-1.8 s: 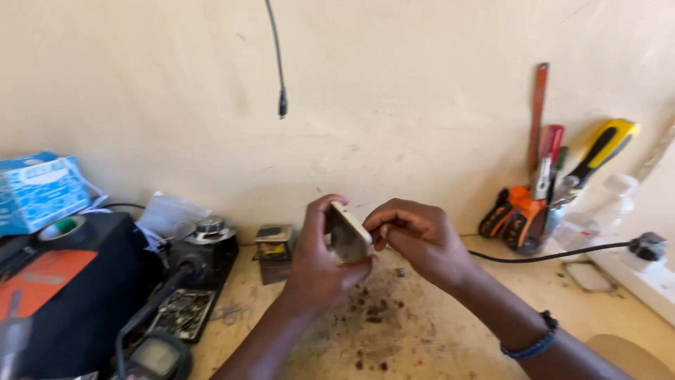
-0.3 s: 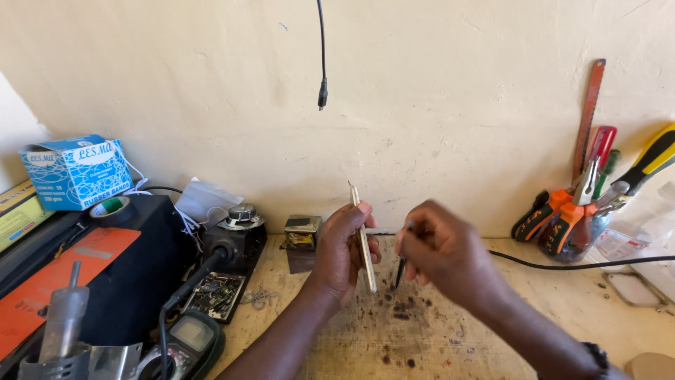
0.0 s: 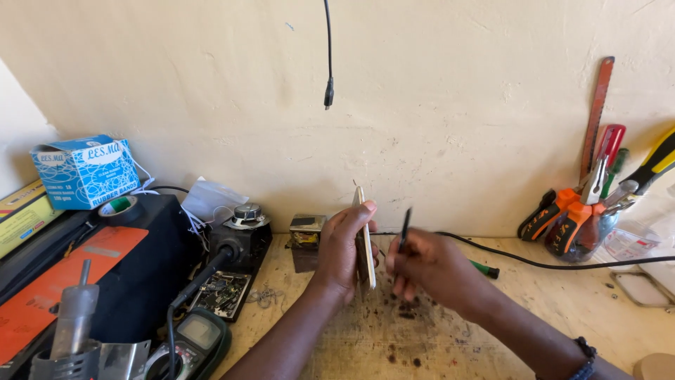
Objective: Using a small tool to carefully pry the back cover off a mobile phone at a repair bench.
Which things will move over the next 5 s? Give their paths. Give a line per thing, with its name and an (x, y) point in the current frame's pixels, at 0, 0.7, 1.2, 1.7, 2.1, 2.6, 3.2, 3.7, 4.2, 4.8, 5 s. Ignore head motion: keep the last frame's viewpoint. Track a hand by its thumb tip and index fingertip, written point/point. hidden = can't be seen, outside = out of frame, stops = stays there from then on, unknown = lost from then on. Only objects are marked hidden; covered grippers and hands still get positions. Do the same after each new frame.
black metal tweezers: (403, 241) (416, 239) (417, 243) (417, 246) (417, 252) (417, 256) (413, 273) (418, 248) (425, 241) (427, 237) (430, 237)
left hand: (370, 205)/(375, 230) (364, 206)/(371, 230) (364, 205)/(375, 227) (368, 208)/(366, 240) (370, 210)/(367, 241) (369, 210)/(358, 240) (371, 212)/(362, 240) (370, 211)/(360, 239) (379, 216)/(369, 241) (376, 212)/(373, 226) (359, 208)/(359, 206)
right hand: (393, 260)/(392, 268) (383, 264)/(394, 253) (380, 266)/(391, 257) (380, 269)/(386, 264) (378, 274)/(379, 271) (378, 275)/(383, 271) (375, 278)/(381, 268) (381, 266)/(384, 265) (385, 260)/(387, 261) (384, 261)/(385, 258) (389, 260)/(390, 250)

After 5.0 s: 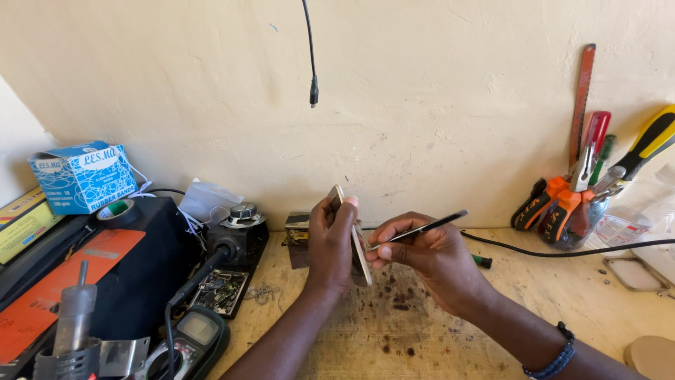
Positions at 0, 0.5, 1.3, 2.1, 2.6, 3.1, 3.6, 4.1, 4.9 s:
white and gold mobile phone: (352, 236) (324, 228) (315, 221) (327, 233) (326, 234) (327, 233) (330, 233) (331, 232) (327, 228)
black metal tweezers: (419, 229) (415, 255) (394, 255) hidden hidden hidden hidden hidden hidden
left hand: (350, 203)/(350, 202) (304, 197)/(314, 178) (285, 192)/(304, 188) (301, 194)/(322, 206) (307, 196)/(324, 210) (306, 202)/(322, 210) (313, 203)/(335, 221) (320, 201)/(329, 214) (338, 199)/(316, 199)
right hand: (379, 253)/(380, 243) (374, 255)/(359, 239) (372, 262)/(360, 244) (368, 262)/(368, 269) (366, 265)/(369, 276) (372, 258)/(373, 268) (375, 258)/(378, 269) stops

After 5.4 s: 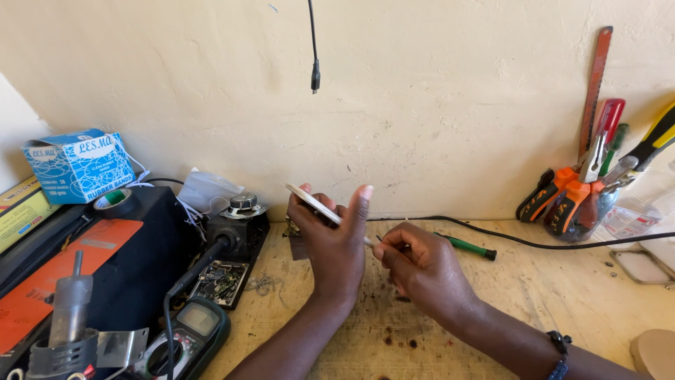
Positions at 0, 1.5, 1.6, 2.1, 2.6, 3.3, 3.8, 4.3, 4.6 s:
white and gold mobile phone: (330, 214) (338, 212) (337, 212) (341, 214) (340, 215) (339, 214) (342, 213) (343, 213) (354, 215)
left hand: (364, 195)/(316, 186) (367, 187)/(320, 184) (354, 191)/(322, 185) (368, 195)/(329, 189) (365, 197)/(328, 191) (356, 192)/(326, 189) (362, 194)/(336, 191) (363, 193)/(336, 193) (392, 209)/(352, 204)
right hand: (377, 252)/(382, 261) (388, 248)/(385, 250) (382, 246)/(386, 255) (382, 245)/(389, 257) (383, 242)/(392, 256) (382, 242)/(390, 252) (381, 243)/(386, 251) (380, 244)/(384, 251) (388, 240)/(384, 247)

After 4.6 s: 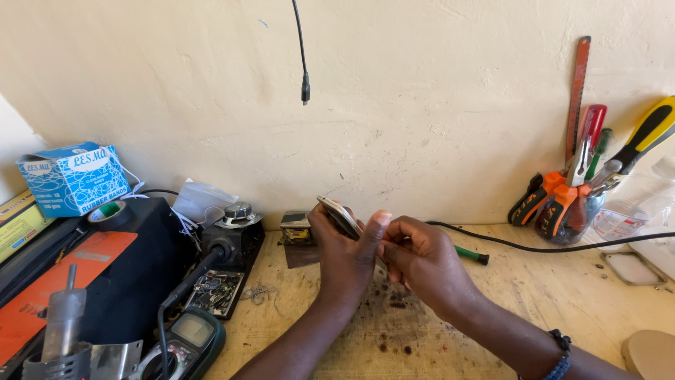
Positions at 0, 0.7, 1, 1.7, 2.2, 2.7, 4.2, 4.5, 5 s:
white and gold mobile phone: (346, 223) (335, 220) (339, 221) (324, 217) (334, 221) (370, 246) (355, 238) stops
small stained plastic container: hidden hidden hidden (361, 233) (433, 214) (639, 256) (642, 264) stops
left hand: (383, 216)/(345, 211) (355, 202)/(330, 202) (368, 210)/(296, 203) (281, 176)/(315, 181) (297, 182)/(335, 183) (346, 196)/(366, 209) (306, 194)/(359, 216) (307, 201)/(359, 217) (306, 203)/(357, 220)
right hand: (380, 246)/(377, 254) (374, 250)/(378, 259) (378, 248)/(377, 255) (349, 252)/(359, 220) (423, 241)/(440, 218) (643, 285)/outside (412, 199)/(396, 196) (395, 206)/(381, 206) (392, 214)/(381, 222)

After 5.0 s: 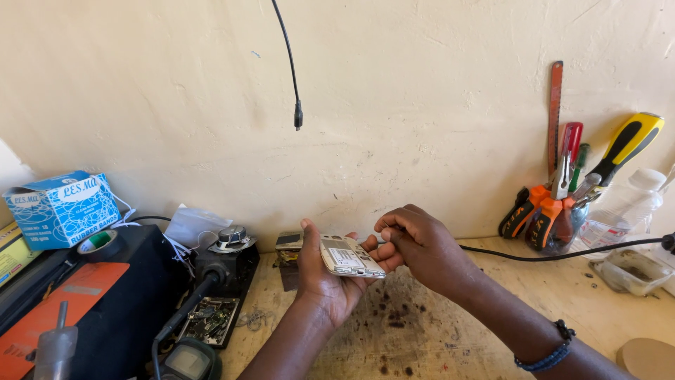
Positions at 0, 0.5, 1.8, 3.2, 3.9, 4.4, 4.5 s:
white and gold mobile phone: (349, 256) (333, 248) (342, 251) (346, 251) (349, 245) (322, 234) (325, 234)
black metal tweezers: hidden hidden (383, 284) hidden (398, 272) hidden hidden
small thin metal blade: (380, 237) (368, 262) hidden hidden hidden hidden hidden
left hand: (300, 221)/(352, 237) (317, 205)/(327, 223) (317, 207)/(323, 223) (316, 215)/(289, 225) (352, 210)/(320, 212) (307, 196)/(288, 199) (308, 196)/(298, 212)
right hand: (386, 230)/(375, 238) (373, 253)/(367, 253) (362, 262)/(358, 265) (366, 264)/(362, 265) (378, 257)/(370, 255) (364, 306)/(353, 312) (361, 305)/(359, 312)

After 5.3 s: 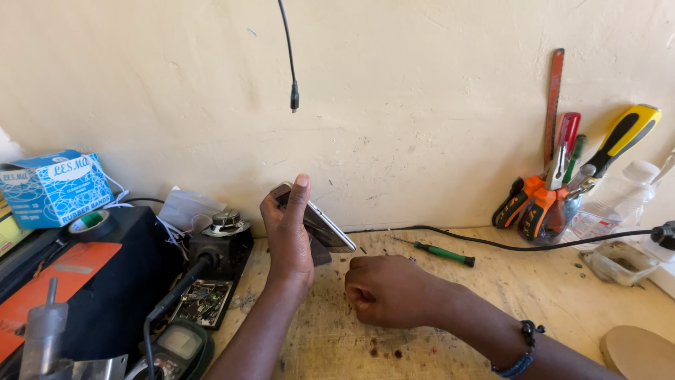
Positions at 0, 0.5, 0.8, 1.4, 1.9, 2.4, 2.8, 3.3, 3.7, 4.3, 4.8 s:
white and gold mobile phone: (321, 221) (348, 237) (357, 247) (353, 245) (357, 239) stops
black metal tweezers: hidden hidden (434, 267) hidden hidden (402, 252) hidden hidden hidden (397, 239) (397, 244)
left hand: (301, 181)/(292, 185) (336, 189)/(327, 198) (348, 191)/(343, 201) (353, 193)/(343, 199) (373, 235)/(351, 203) (363, 229)/(344, 201) (373, 231)/(334, 185) (372, 227)/(330, 169) (378, 232)/(345, 168) (374, 235)/(351, 177) (372, 236)/(354, 183)
right hand: (363, 304)/(370, 304) (421, 245)/(440, 249) (394, 236)/(384, 224) (366, 245)/(356, 242) (370, 238)/(364, 239) (383, 247)/(363, 231) (396, 227)/(370, 205) (383, 215)/(372, 208) (381, 216)/(374, 215) (379, 220)/(373, 218) (377, 221)/(370, 219)

